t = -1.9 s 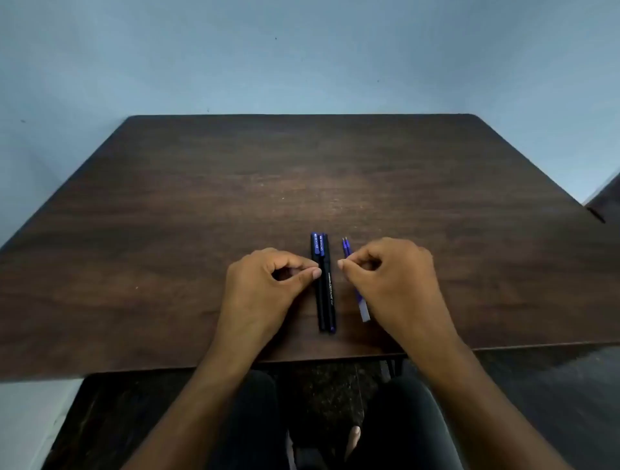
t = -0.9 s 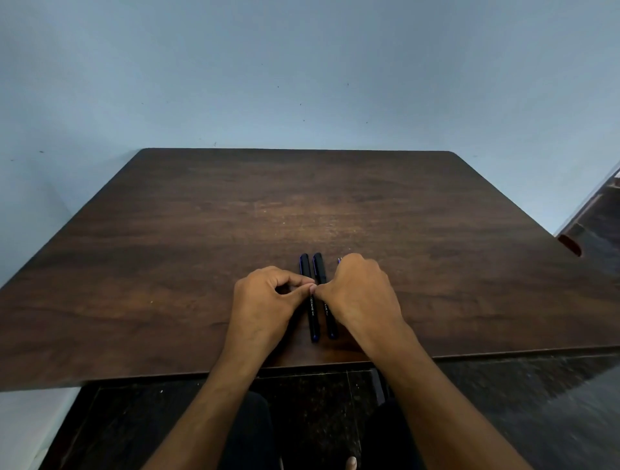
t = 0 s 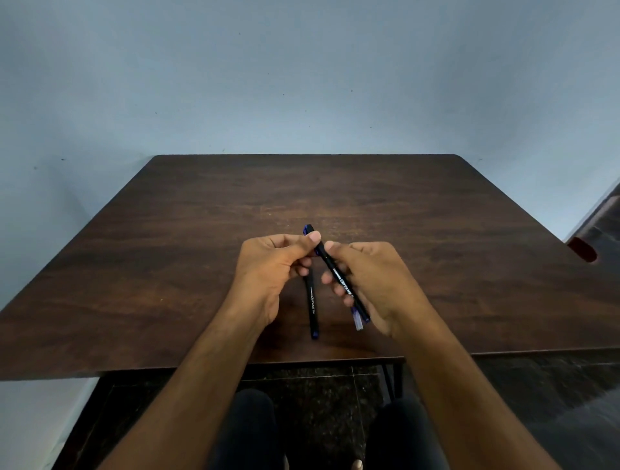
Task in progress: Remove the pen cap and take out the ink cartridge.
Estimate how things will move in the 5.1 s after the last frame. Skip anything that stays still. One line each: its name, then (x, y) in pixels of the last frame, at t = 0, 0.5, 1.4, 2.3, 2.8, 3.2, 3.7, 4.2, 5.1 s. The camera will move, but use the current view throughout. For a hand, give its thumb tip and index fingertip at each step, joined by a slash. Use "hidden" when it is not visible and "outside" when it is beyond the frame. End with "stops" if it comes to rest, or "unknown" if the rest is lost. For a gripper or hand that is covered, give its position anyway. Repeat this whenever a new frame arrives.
black pen barrel: (348, 288) (339, 274) (345, 296) (337, 304) (325, 299) (327, 296) (329, 293) (332, 293) (323, 296)
black pen cap with blue clip: (313, 237) (306, 234) (274, 257) (272, 274) hidden hidden hidden hidden hidden
black pen grip with blue tip: hidden hidden (314, 256) (304, 264) (291, 253) (289, 252) (291, 251) (295, 251) (283, 253)
left hand: (319, 238)/(316, 247) (313, 235)/(311, 244) (279, 253)/(271, 257) (280, 265)/(268, 262) (290, 252)/(302, 247) (293, 245)/(293, 249) (292, 250)/(302, 240) (294, 238)/(306, 238) (292, 239)/(279, 260)
right hand: (327, 249)/(321, 267) (319, 236)/(313, 261) (327, 269)/(312, 279) (315, 277)/(305, 290) (303, 271)/(289, 285) (303, 269)/(293, 282) (305, 266)/(295, 278) (307, 263)/(297, 275) (297, 267)/(287, 277)

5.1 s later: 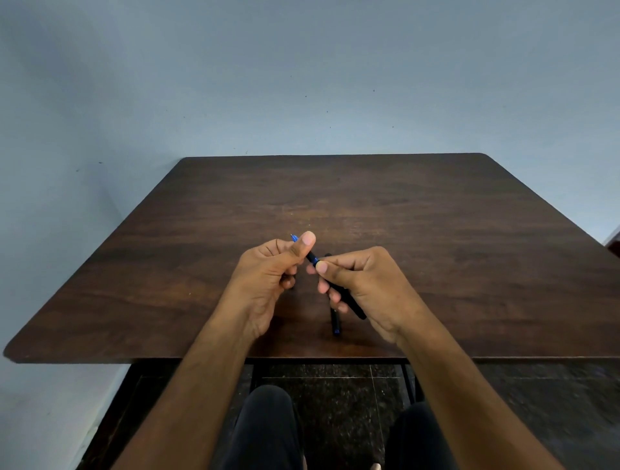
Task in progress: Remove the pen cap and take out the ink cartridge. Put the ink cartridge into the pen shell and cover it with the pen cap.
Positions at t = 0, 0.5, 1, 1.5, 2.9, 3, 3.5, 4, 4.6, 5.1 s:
black pen barrel: (345, 294) (344, 295) (348, 294) (349, 298) (357, 300) (357, 300) (351, 302) (344, 306) (326, 307) (316, 306)
black pen grip with blue tip: (306, 250) (304, 251) (309, 251) (296, 241) (289, 290) (290, 289) (284, 295) stops
blue ink cartridge: hidden hidden hidden (315, 263) (323, 262) (322, 265) (317, 266) (279, 244) (216, 289) (195, 292)
left hand: (314, 237)/(301, 257) (311, 242)/(308, 253) (308, 250)/(317, 241) (301, 230)/(299, 238) (309, 290)/(290, 282) (310, 289)/(290, 279) (302, 262)/(306, 266) (268, 232)/(272, 239) (226, 267)/(218, 277) (211, 272)/(202, 278)
right hand: (319, 265)/(308, 274) (318, 268)/(309, 276) (324, 267)/(313, 269) (321, 273)/(313, 273) (330, 272)/(322, 275) (329, 273)/(321, 275) (324, 273)/(316, 275) (314, 280)/(308, 282) (301, 279)/(289, 284) (293, 278)/(282, 285)

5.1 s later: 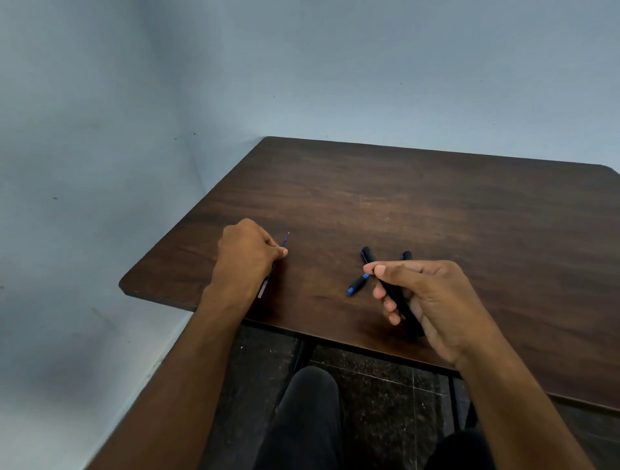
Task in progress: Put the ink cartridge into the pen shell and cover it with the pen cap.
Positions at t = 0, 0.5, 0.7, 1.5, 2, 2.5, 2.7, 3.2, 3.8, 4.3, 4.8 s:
black pen barrel: (399, 302) (389, 302) (388, 304) (402, 297) (408, 273) (411, 274) (413, 275) (409, 276) stops
blue ink cartridge: (274, 265) (277, 254) (276, 266) (301, 262) stops
blue ink cartridge: hidden hidden hidden hidden (453, 301) (458, 303) (463, 302) (478, 293) (492, 247) (490, 249) (449, 258)
left hand: (291, 248)/(281, 252) (287, 251)/(278, 257) (290, 247)/(281, 251) (420, 272)/(415, 267) (426, 272)/(421, 258) (427, 276)/(428, 264) (430, 277)/(431, 265) (426, 282)/(426, 266) (428, 289)/(425, 272) (427, 288)/(423, 271) (425, 284)/(421, 266)
right hand: (378, 269)/(365, 273) (367, 270)/(355, 273) (365, 270)/(353, 274) (417, 256)/(415, 260) (462, 280)/(469, 298) (453, 282)/(475, 296) (450, 283)/(473, 290) (463, 272)/(485, 291) (499, 241)/(498, 250) (496, 242)/(494, 251) (442, 263)/(441, 272)

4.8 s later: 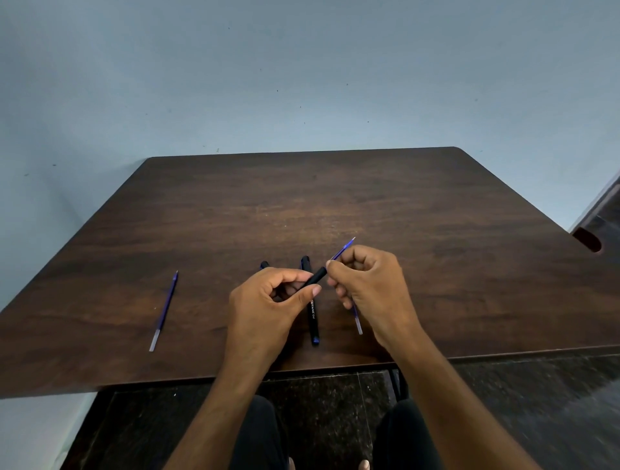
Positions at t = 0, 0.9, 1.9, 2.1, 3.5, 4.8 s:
black pen barrel: (301, 288) (283, 284) (204, 291) (212, 293) (238, 287) (239, 289)
black pen grip with blue tip: hidden hidden (265, 268) hidden (282, 267) (279, 271)
blue ink cartridge: (334, 258) (307, 257) (236, 270) (243, 272) hidden hidden
left hand: (318, 288)/(310, 273) (299, 281)/(291, 269) (219, 290)/(214, 268) (227, 292)/(222, 271) (247, 289)/(246, 269) (248, 293)/(245, 270)
right hand: (330, 264)/(330, 273) (318, 244)/(318, 249) (261, 277)/(259, 267) (274, 266)/(275, 259) (267, 283)/(269, 258) (272, 270)/(276, 274)

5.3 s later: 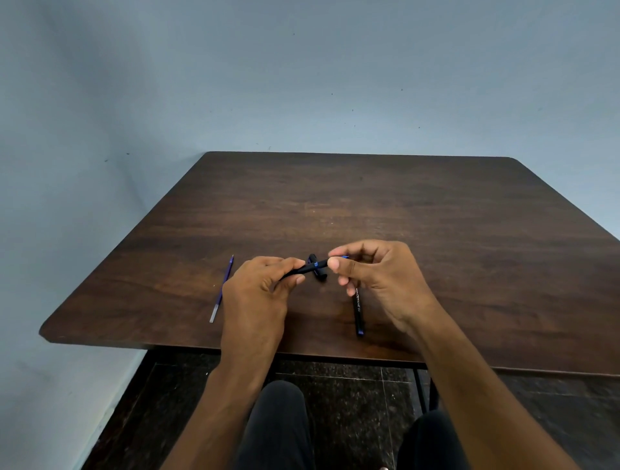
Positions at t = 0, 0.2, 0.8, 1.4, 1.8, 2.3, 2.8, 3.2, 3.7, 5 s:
black pen barrel: (293, 273) (293, 271) (297, 270) (292, 271) (290, 270) (292, 272) (268, 274) (261, 276) (264, 274) (326, 268)
black pen cap with blue clip: (318, 269) (318, 269) (318, 269) (318, 269) (318, 269) (318, 269) (318, 269) (313, 262) (327, 241) (341, 236)
black pen grip with blue tip: (331, 262) (330, 262) (331, 261) (331, 259) (329, 258) (328, 256) (301, 253) (294, 253) (298, 253) hidden
left hand: (300, 279)/(301, 257) (304, 277)/(305, 255) (304, 275)/(306, 255) (301, 276)/(301, 256) (302, 275)/(300, 256) (305, 276)/(301, 257) (285, 276)/(277, 258) (276, 278)/(269, 259) (280, 276)/(272, 258) (335, 268)/(333, 257)
right hand: (330, 263)/(331, 259) (328, 247)/(338, 269) (331, 254)/(336, 260) (329, 260)/(329, 252) (328, 258)/(327, 255) (325, 254)/(326, 258) (321, 259)/(326, 263) (312, 265)/(324, 263) (324, 240)/(326, 240) (323, 251)/(322, 256)

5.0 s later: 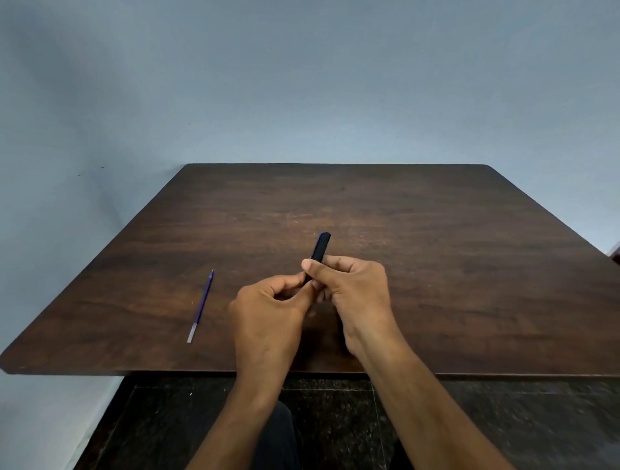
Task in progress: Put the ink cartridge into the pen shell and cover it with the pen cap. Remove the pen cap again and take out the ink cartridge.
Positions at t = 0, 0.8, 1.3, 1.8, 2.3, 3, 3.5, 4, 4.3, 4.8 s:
black pen barrel: (306, 281) (454, 309) (505, 319) (503, 322) (493, 321) (479, 320) stops
black pen barrel: (342, 314) (342, 314) (342, 314) (342, 314) (342, 314) (341, 305) (353, 283) (358, 274) (358, 273) (394, 304)
black pen cap with blue clip: (321, 247) (433, 262) (473, 282) (467, 278) (462, 279) (455, 280) stops
black pen cap with blue clip: hidden hidden (355, 277) (355, 277) (342, 274) (325, 270) (325, 250) (330, 253) (331, 251) (322, 274)
left hand: (316, 281)/(314, 269) (416, 259)/(419, 261) (460, 276)/(460, 274) (456, 276)/(455, 275) (368, 245)/(365, 245) (306, 260)/(309, 261) (321, 244)/(324, 246) (326, 247)/(325, 250) (327, 243)/(325, 245) (328, 252)/(317, 263)
right hand: (304, 263)/(304, 269) (420, 270)/(430, 276) (459, 288)/(465, 295) (455, 279)/(462, 296) (409, 266)/(415, 279) (321, 277)/(343, 288) (334, 263)/(327, 273) (332, 260)/(326, 277) (330, 259)/(322, 270) (373, 272)/(360, 283)

